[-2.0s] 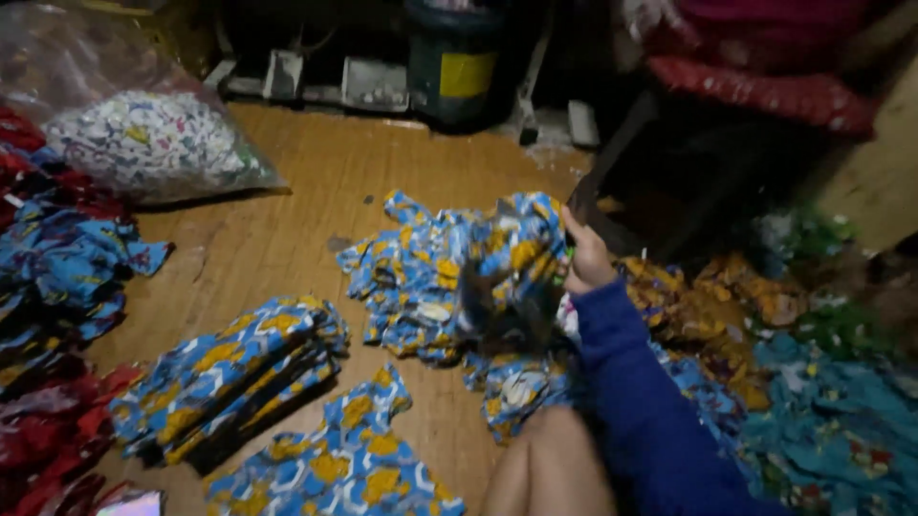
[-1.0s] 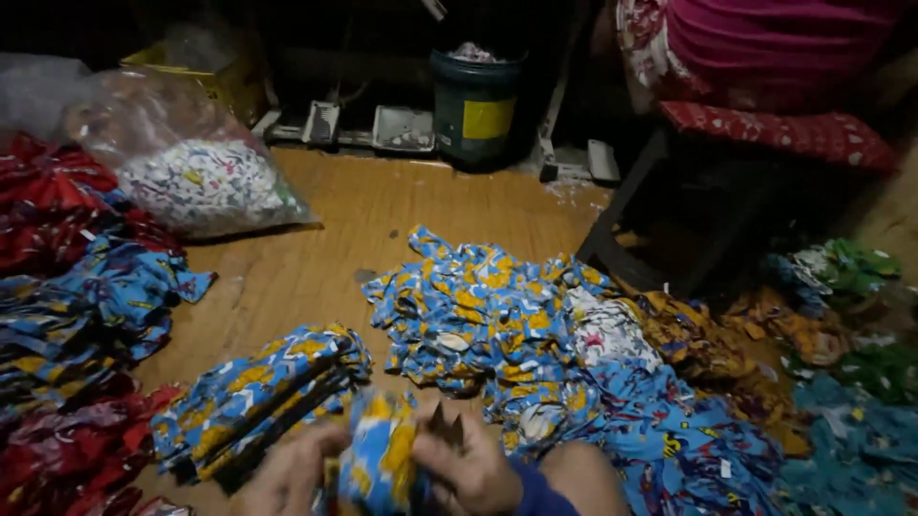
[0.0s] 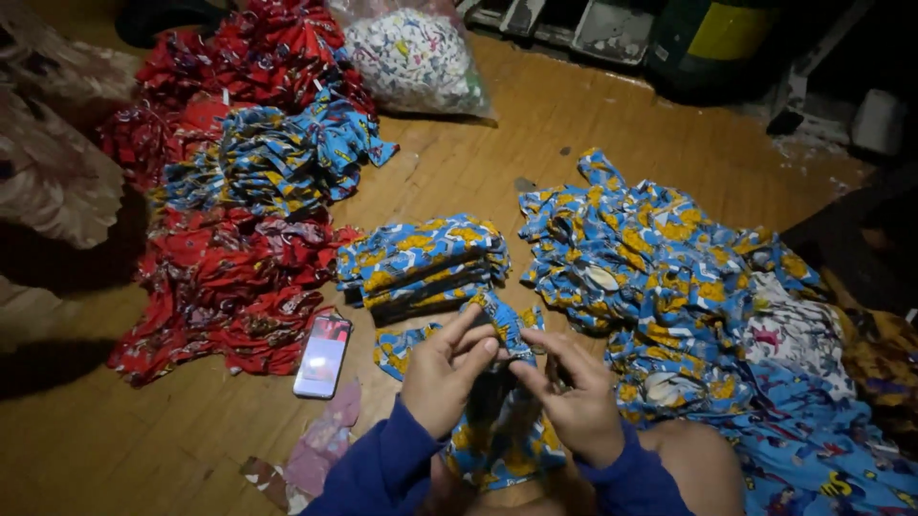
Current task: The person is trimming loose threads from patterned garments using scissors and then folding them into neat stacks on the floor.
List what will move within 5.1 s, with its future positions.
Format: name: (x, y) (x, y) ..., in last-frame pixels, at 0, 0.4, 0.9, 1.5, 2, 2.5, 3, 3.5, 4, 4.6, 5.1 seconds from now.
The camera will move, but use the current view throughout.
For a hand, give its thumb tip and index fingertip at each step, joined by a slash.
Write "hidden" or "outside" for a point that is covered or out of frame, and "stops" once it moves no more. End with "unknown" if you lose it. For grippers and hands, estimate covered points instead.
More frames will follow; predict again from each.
thread snips with green handle: (556, 376) (549, 380) (556, 384) (571, 362) (551, 367) (579, 351) (673, 337) (680, 299) (692, 328) (687, 281) (536, 288)
blue and yellow patterned shorts: (499, 401) (504, 405) (505, 408) (505, 390) (509, 390) (505, 394) (534, 383) (570, 284) (582, 415) (579, 272) (523, 368)
left hand: (490, 350)/(481, 309) (500, 348)/(501, 338) (507, 356)/(508, 358) (495, 343)/(500, 342) (493, 342)/(498, 340) (521, 356)/(523, 354) (487, 359)/(448, 334) (491, 312)/(486, 294) (519, 361)/(507, 348) (525, 290)/(533, 232) (446, 295)/(437, 275)
right hand: (518, 370)/(522, 335) (513, 375)/(515, 362) (518, 372)/(519, 361) (539, 356)/(545, 326) (537, 378)/(535, 354) (573, 349)/(565, 320) (649, 354)/(636, 335) (681, 315)/(665, 285) (684, 363)/(660, 338) (631, 311)/(620, 226) (562, 301)/(532, 264)

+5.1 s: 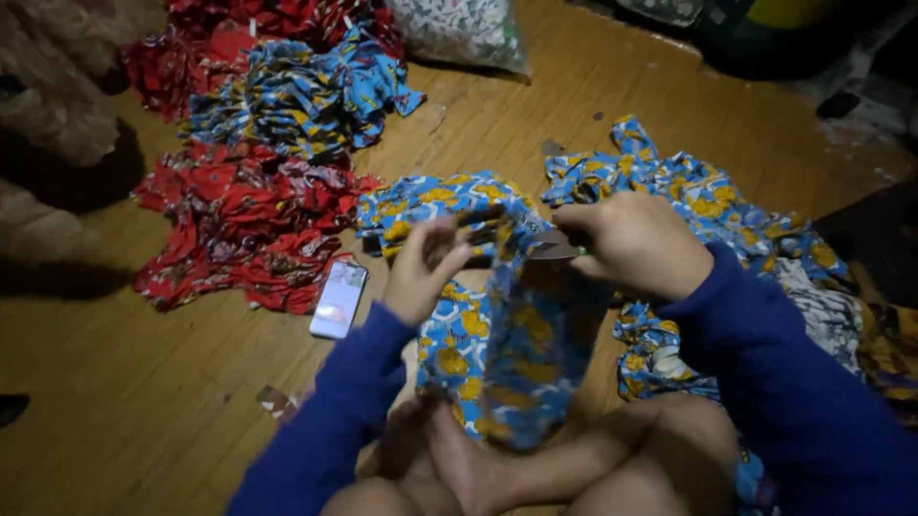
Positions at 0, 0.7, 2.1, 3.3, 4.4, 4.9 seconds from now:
thread snips with green handle: (559, 251) hidden hidden hidden (508, 177) (551, 339)
blue and yellow patterned shorts: (538, 330) (504, 372) (472, 342) hidden hidden hidden
blue and yellow patterned shirt: (452, 351) (452, 351) (461, 315) (465, 331) (425, 191) (430, 184)
left hand: (465, 251)/(456, 230) (448, 313)/(426, 287) (415, 366)/(407, 368) (448, 352)/(442, 326) (371, 203)/(342, 179) (384, 219)/(386, 208)
right hand: (585, 266)/(558, 226) (583, 460)/(573, 439) (537, 385)/(542, 378) (514, 357)/(495, 321) (482, 183)/(500, 185) (536, 337)/(534, 329)

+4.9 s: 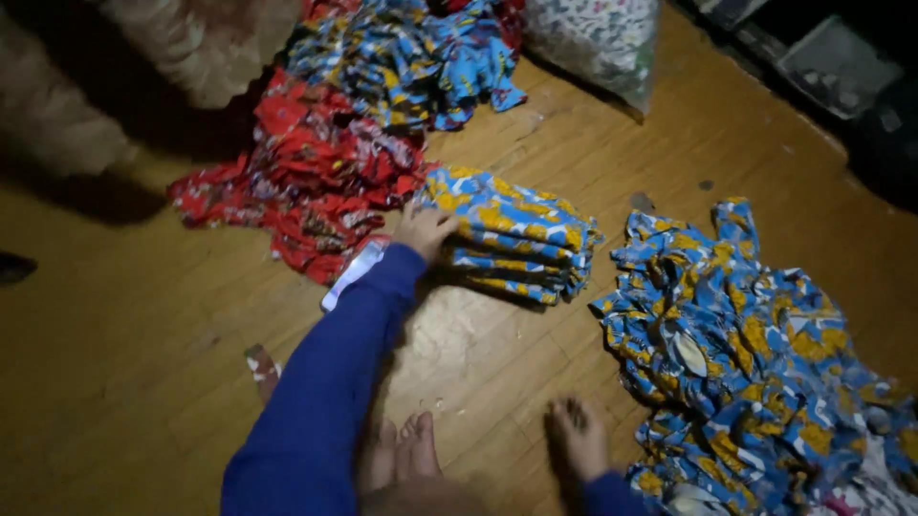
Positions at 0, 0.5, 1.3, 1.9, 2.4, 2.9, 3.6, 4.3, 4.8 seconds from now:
thread snips with green handle: (577, 416) (570, 417) (565, 423) (555, 432) (777, 403) outside (800, 346) (683, 397) (582, 442)
blue and yellow patterned shorts: hidden hidden hidden hidden (765, 443) (765, 465) outside stops
blue and yellow patterned shirt: hidden hidden hidden hidden hidden hidden (797, 338) (550, 405) (538, 445)
left hand: (448, 231)/(455, 221) (437, 231)/(443, 219) (447, 232)/(439, 211) (453, 246)/(438, 219) (441, 291)/(444, 267) (461, 388)/(472, 361) (454, 405)/(464, 378) (504, 381)/(514, 370) (522, 460)/(527, 424)
right hand: (561, 407)/(562, 396) (556, 418)/(557, 412) (549, 425)/(551, 419) (542, 430)/(539, 424) (747, 382)/(755, 394) outside/(830, 512) (828, 385)/(820, 376) (650, 477)/(649, 478) (562, 456)/(557, 424)

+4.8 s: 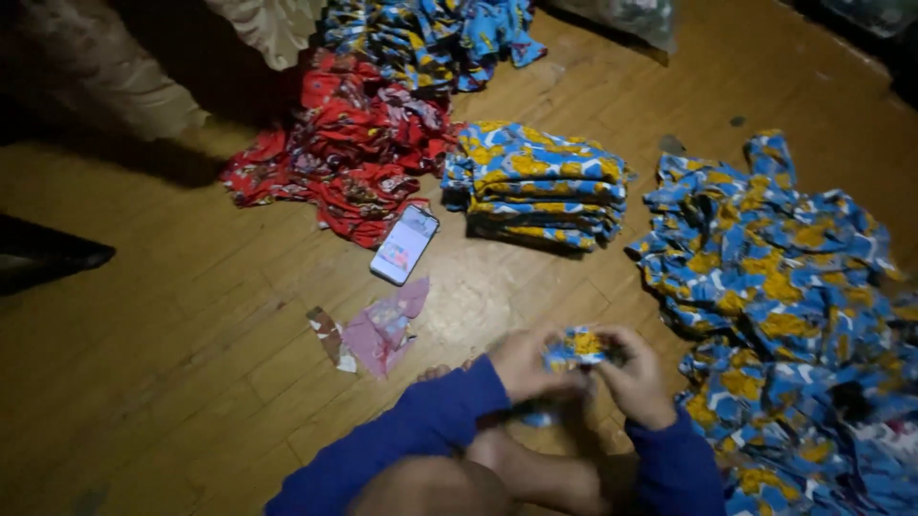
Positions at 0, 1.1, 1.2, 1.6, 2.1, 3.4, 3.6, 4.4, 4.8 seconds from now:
thread snips with green handle: (614, 351) (600, 348) (594, 348) (576, 357) (600, 350) (645, 366) (597, 358) (578, 350) (580, 346)
blue and yellow patterned shirt: (571, 355) (520, 346) (518, 346) (514, 346) (527, 346) (561, 359) (550, 377) (523, 360) (518, 340)
left hand: (556, 368)/(559, 337) (533, 319)/(534, 305) (539, 326)/(531, 304) (545, 339)/(532, 323) (554, 349)/(544, 336) (523, 348)/(531, 340) (554, 366)/(566, 373) (533, 327)/(538, 327) (542, 336)/(532, 341)
right hand: (594, 366)/(588, 337) (588, 351)/(593, 319) (582, 358)/(585, 330) (574, 356)/(565, 339) (585, 360)/(578, 344) (612, 363)/(608, 357) (586, 351)/(568, 364) (559, 364)/(572, 337) (560, 356)/(572, 341)

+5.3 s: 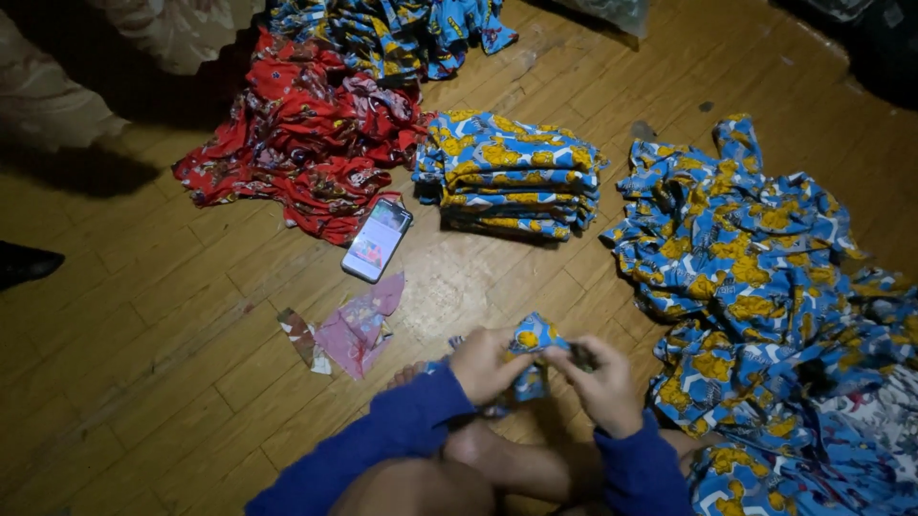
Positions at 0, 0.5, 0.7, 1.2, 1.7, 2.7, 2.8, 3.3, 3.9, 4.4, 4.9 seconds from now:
thread snips with green handle: (579, 355) (602, 350) (608, 349) (507, 351) (659, 329) (705, 429) (747, 444) (737, 507) (835, 447) (819, 420) (820, 388)
blue and yellow patterned shorts: (746, 483) (746, 483) (746, 483) (746, 483) (746, 483) (746, 483) (746, 483) outside (717, 420) (747, 424) (742, 376)
blue and yellow patterned shirt: (528, 355) (516, 309) (503, 304) (494, 299) (513, 294) (559, 314) stops
left hand: (533, 355)/(532, 346) (485, 281)/(480, 251) (455, 311)/(445, 299) (446, 350)/(429, 351) (399, 282)/(392, 292) (458, 340)/(456, 322) (461, 313)/(466, 283) (485, 326)/(493, 294) (584, 368)/(623, 348) (689, 437)/(678, 418) (722, 384)/(702, 372)
right hand: (555, 358)/(568, 344) (621, 306)/(632, 301) (581, 344)/(593, 343) (498, 363)/(515, 354) (634, 337)/(644, 323) (688, 430)/(693, 409) (741, 452)/(743, 422) (713, 509)/(733, 504) (803, 423)/(794, 409) (777, 398)/(776, 377) (765, 412)/(745, 348)

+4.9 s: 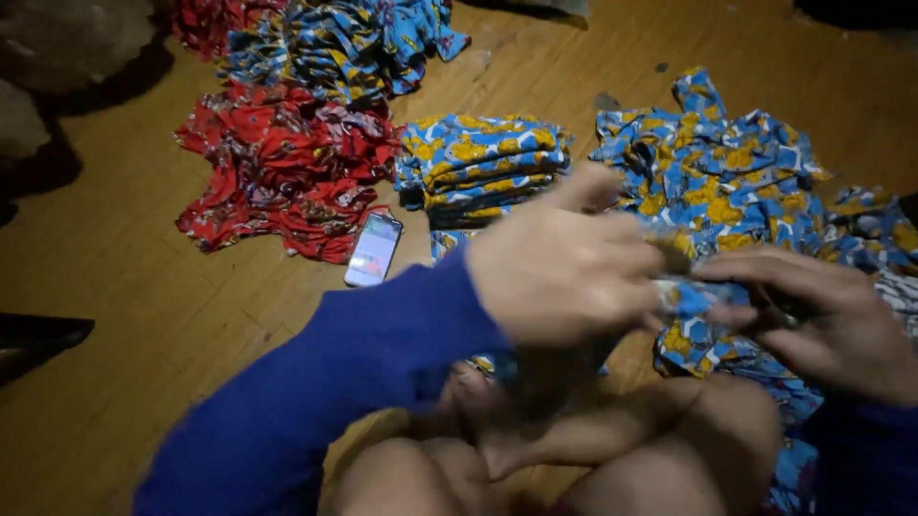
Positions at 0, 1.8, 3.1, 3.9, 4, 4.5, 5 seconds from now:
thread snips with green handle: (775, 305) hidden (587, 347) (616, 293) (615, 268) (610, 87) hidden
blue and yellow patterned shorts: (674, 294) (607, 262) (521, 276) hidden hidden hidden hidden
blue and yellow patterned shirt: (452, 247) (452, 247) (515, 318) (507, 276) (504, 273) (487, 55) (451, 116)
left hand: (655, 303)/(636, 295) (510, 236)/(553, 235) (467, 352)/(457, 347) (459, 271)/(428, 259) (468, 273)/(433, 264) (421, 85)/(400, 57) (398, 101)/(387, 92)

